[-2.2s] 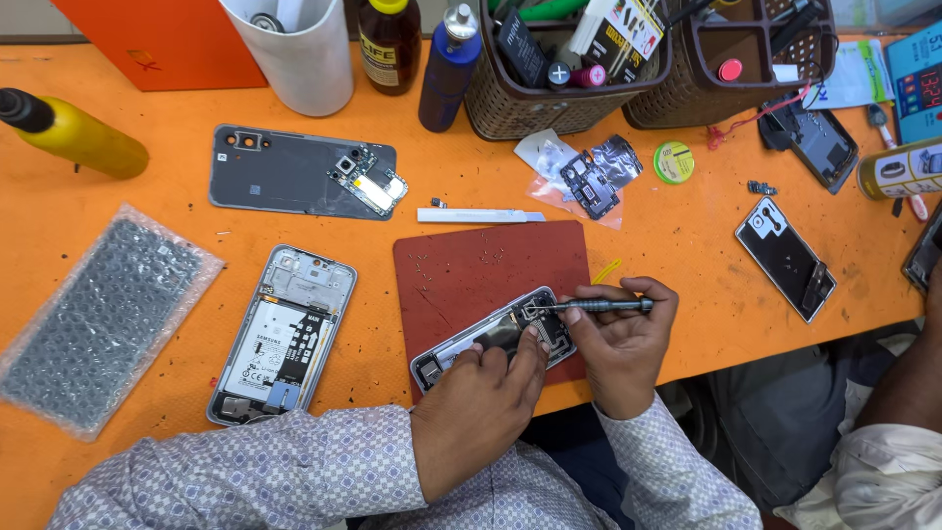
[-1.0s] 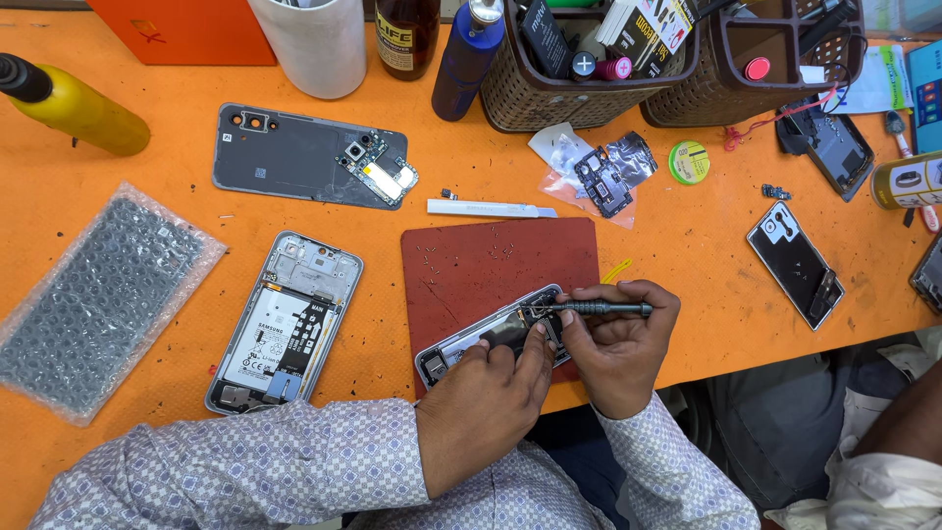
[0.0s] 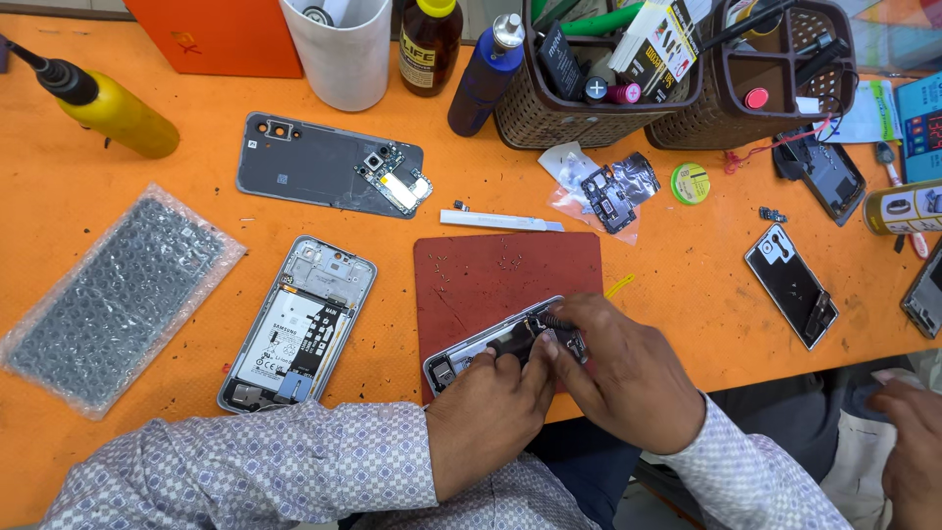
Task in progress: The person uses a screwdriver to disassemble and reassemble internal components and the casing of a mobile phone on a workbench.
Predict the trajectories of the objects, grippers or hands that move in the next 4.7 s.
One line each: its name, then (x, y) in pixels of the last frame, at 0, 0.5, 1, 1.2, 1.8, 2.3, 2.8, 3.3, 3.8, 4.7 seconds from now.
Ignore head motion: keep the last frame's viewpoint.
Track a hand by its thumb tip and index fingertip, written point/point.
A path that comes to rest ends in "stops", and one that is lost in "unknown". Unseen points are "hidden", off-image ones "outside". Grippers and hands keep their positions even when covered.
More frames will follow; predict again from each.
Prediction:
black precision screwdriver: (556, 319) (552, 316) (515, 238) (511, 243) (634, 343) (633, 350) (632, 350) (632, 350) (614, 356) (575, 369)
left hand: (519, 408)/(545, 356) (518, 412)/(543, 358) (519, 412)/(547, 357) (522, 414)/(548, 359) (517, 421)/(550, 367) (516, 421)/(552, 368) (516, 423)/(551, 369) (516, 422)/(551, 368) (515, 429)/(546, 370) (515, 420)/(551, 362)
right hand: (552, 346)/(573, 306) (551, 336)/(561, 306) (489, 249)/(530, 217) (486, 255)/(526, 221) (601, 331)/(647, 320) (601, 338)/(646, 329) (599, 337)/(645, 329) (598, 338)/(643, 329) (560, 382)/(577, 371) (573, 383)/(589, 357)

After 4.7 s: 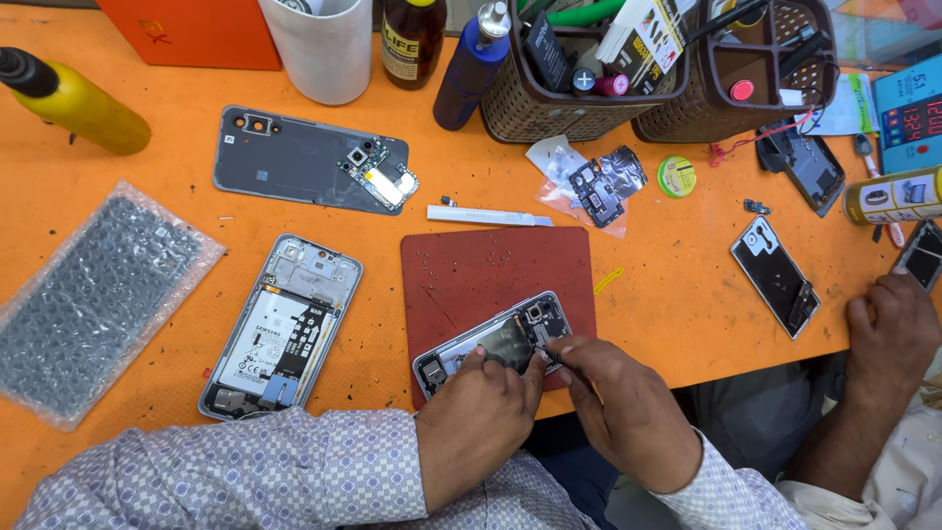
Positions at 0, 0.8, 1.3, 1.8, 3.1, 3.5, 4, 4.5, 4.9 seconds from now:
black precision screwdriver: (564, 362) (509, 255) (587, 289) (650, 361) (645, 367) (627, 367) (622, 356) (611, 362) (616, 356)
left hand: (505, 414)/(539, 356) (505, 417)/(513, 372) (505, 416)/(535, 356) (507, 408)/(548, 355) stops
right hand: (561, 376)/(577, 349) (480, 273)/(521, 231) (558, 305)/(613, 267) (627, 358)/(684, 344) (614, 362)/(669, 353) (597, 364)/(643, 350) (603, 375)/(642, 349) (603, 378)/(630, 350) (599, 368)/(639, 349)

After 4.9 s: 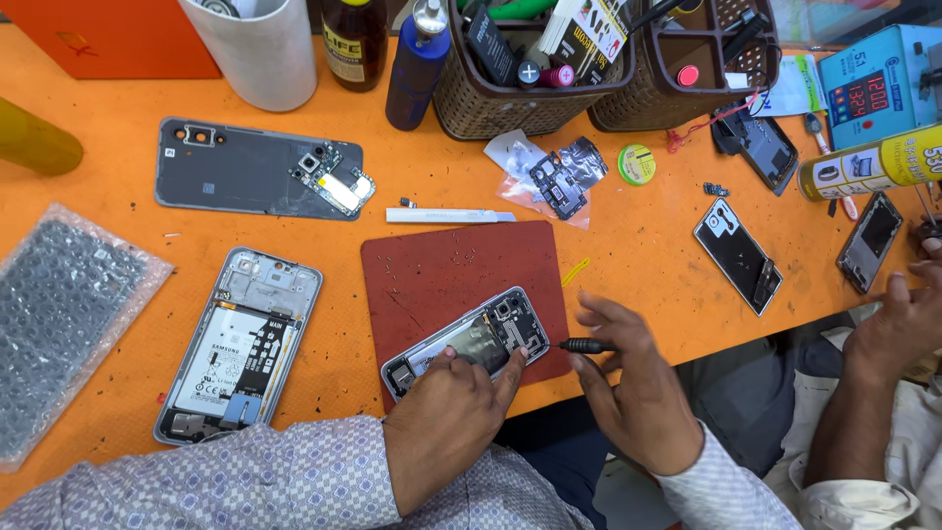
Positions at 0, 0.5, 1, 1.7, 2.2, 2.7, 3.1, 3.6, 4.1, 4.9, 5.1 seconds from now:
black precision screwdriver: (584, 346) (575, 346) (577, 353) (475, 239) (474, 234) (608, 334) (605, 331) (607, 336) (577, 343) (568, 338) (563, 340)
right hand: (569, 359)/(605, 337) (572, 364)/(592, 335) (569, 360)/(590, 342) (453, 256)/(490, 211) (448, 251)/(486, 208) (585, 331)/(633, 311) (580, 331)/(630, 310) (580, 334)/(633, 315) (560, 353)/(581, 330) (556, 373)/(585, 325) (560, 364)/(576, 329)

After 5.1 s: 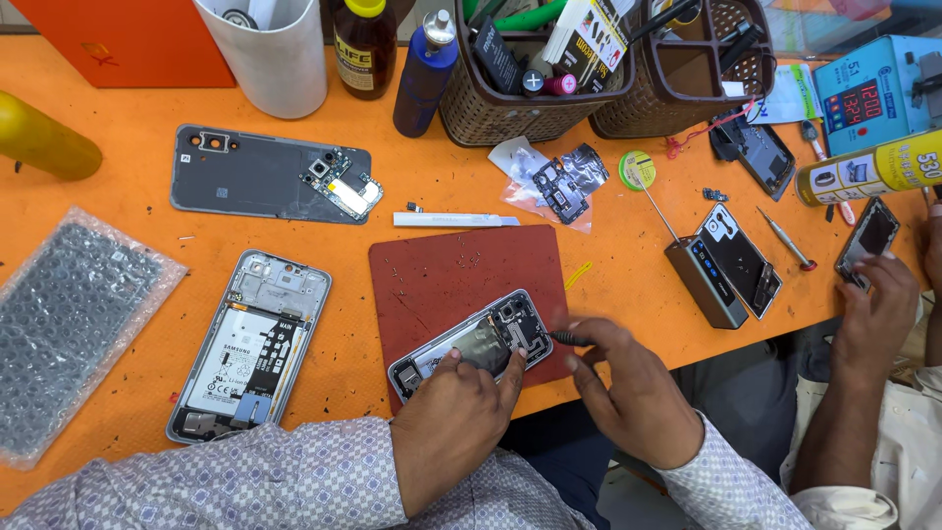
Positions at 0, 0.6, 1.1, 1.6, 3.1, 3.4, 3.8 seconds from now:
black precision screwdriver: (573, 337) (521, 268) (443, 228) (604, 322) (606, 337) (557, 356) (570, 344)
right hand: (569, 361)/(586, 327) (497, 283)/(535, 242) (419, 243)/(452, 200) (578, 323)/(629, 292) (579, 328)/(625, 312) (553, 372)/(567, 359) (553, 363)/(584, 332)

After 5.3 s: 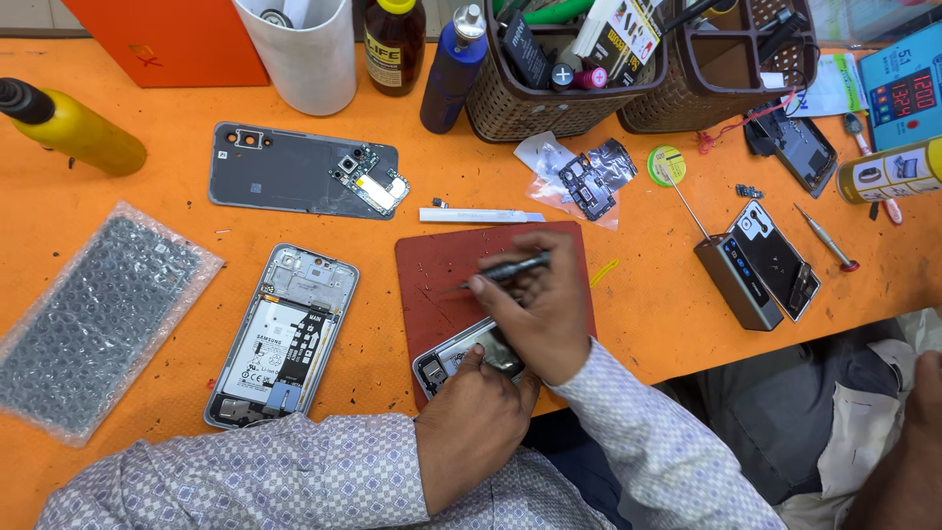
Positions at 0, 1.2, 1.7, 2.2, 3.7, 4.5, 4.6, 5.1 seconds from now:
black precision screwdriver: (508, 269) (635, 350) (636, 351) (637, 358) (609, 373) (594, 368) (582, 367) (596, 363)
left hand: (504, 419)/(518, 367) (503, 413)/(541, 356) stops
right hand: (483, 288)/(520, 249) (613, 339)/(648, 324) (613, 341)/(649, 326) (610, 351)/(656, 337) (591, 381)/(628, 364) (587, 379)/(603, 352) (590, 393)/(596, 366) (575, 380)/(610, 357)

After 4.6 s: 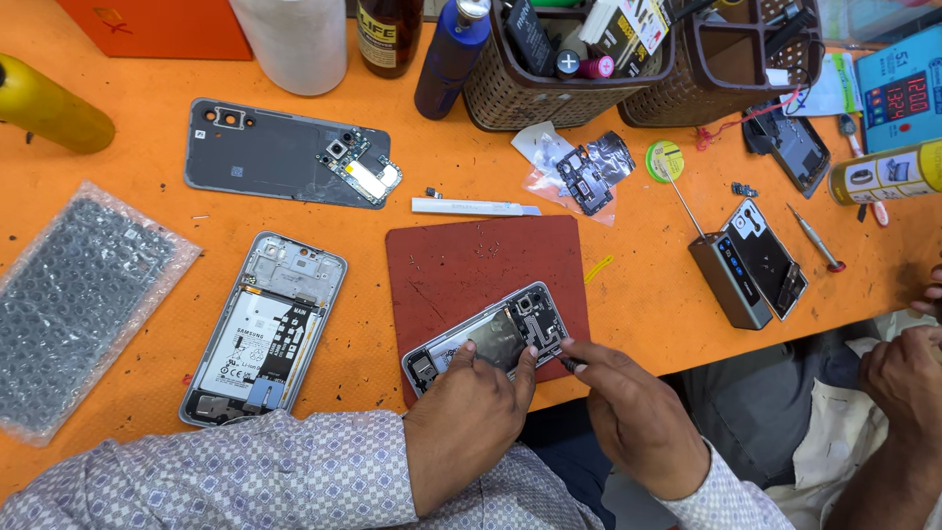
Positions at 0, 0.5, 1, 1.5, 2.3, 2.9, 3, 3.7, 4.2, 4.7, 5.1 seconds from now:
black precision screwdriver: (574, 364) (586, 358) (569, 363) (586, 358) (594, 361) (589, 358) (587, 361) (584, 274) (480, 238) (622, 319) (618, 332)
opened phone with dark foil-covered battery: (486, 342) (488, 339) (486, 343) (485, 343) (483, 341) (484, 342) (484, 341) (481, 340) (474, 346) (494, 342) (493, 319)
left hand: (491, 415)/(529, 353) (494, 414)/(530, 354) (490, 415)/(526, 352) (491, 414)/(529, 353) (489, 414)/(524, 352) (489, 415)/(526, 352) (488, 417)/(527, 355) (496, 404)/(522, 350) (496, 405)/(516, 349) (495, 395)/(491, 336) (509, 372)/(514, 349)
right hand: (581, 389)/(588, 363) (565, 374)/(601, 353) (566, 382)/(588, 367) (569, 372)/(607, 354) (562, 369)/(596, 348) (571, 372)/(598, 355) (568, 374)/(603, 349) (548, 284)/(597, 249) (459, 248)/(496, 211) (600, 312)/(638, 297) (595, 326)/(635, 311)

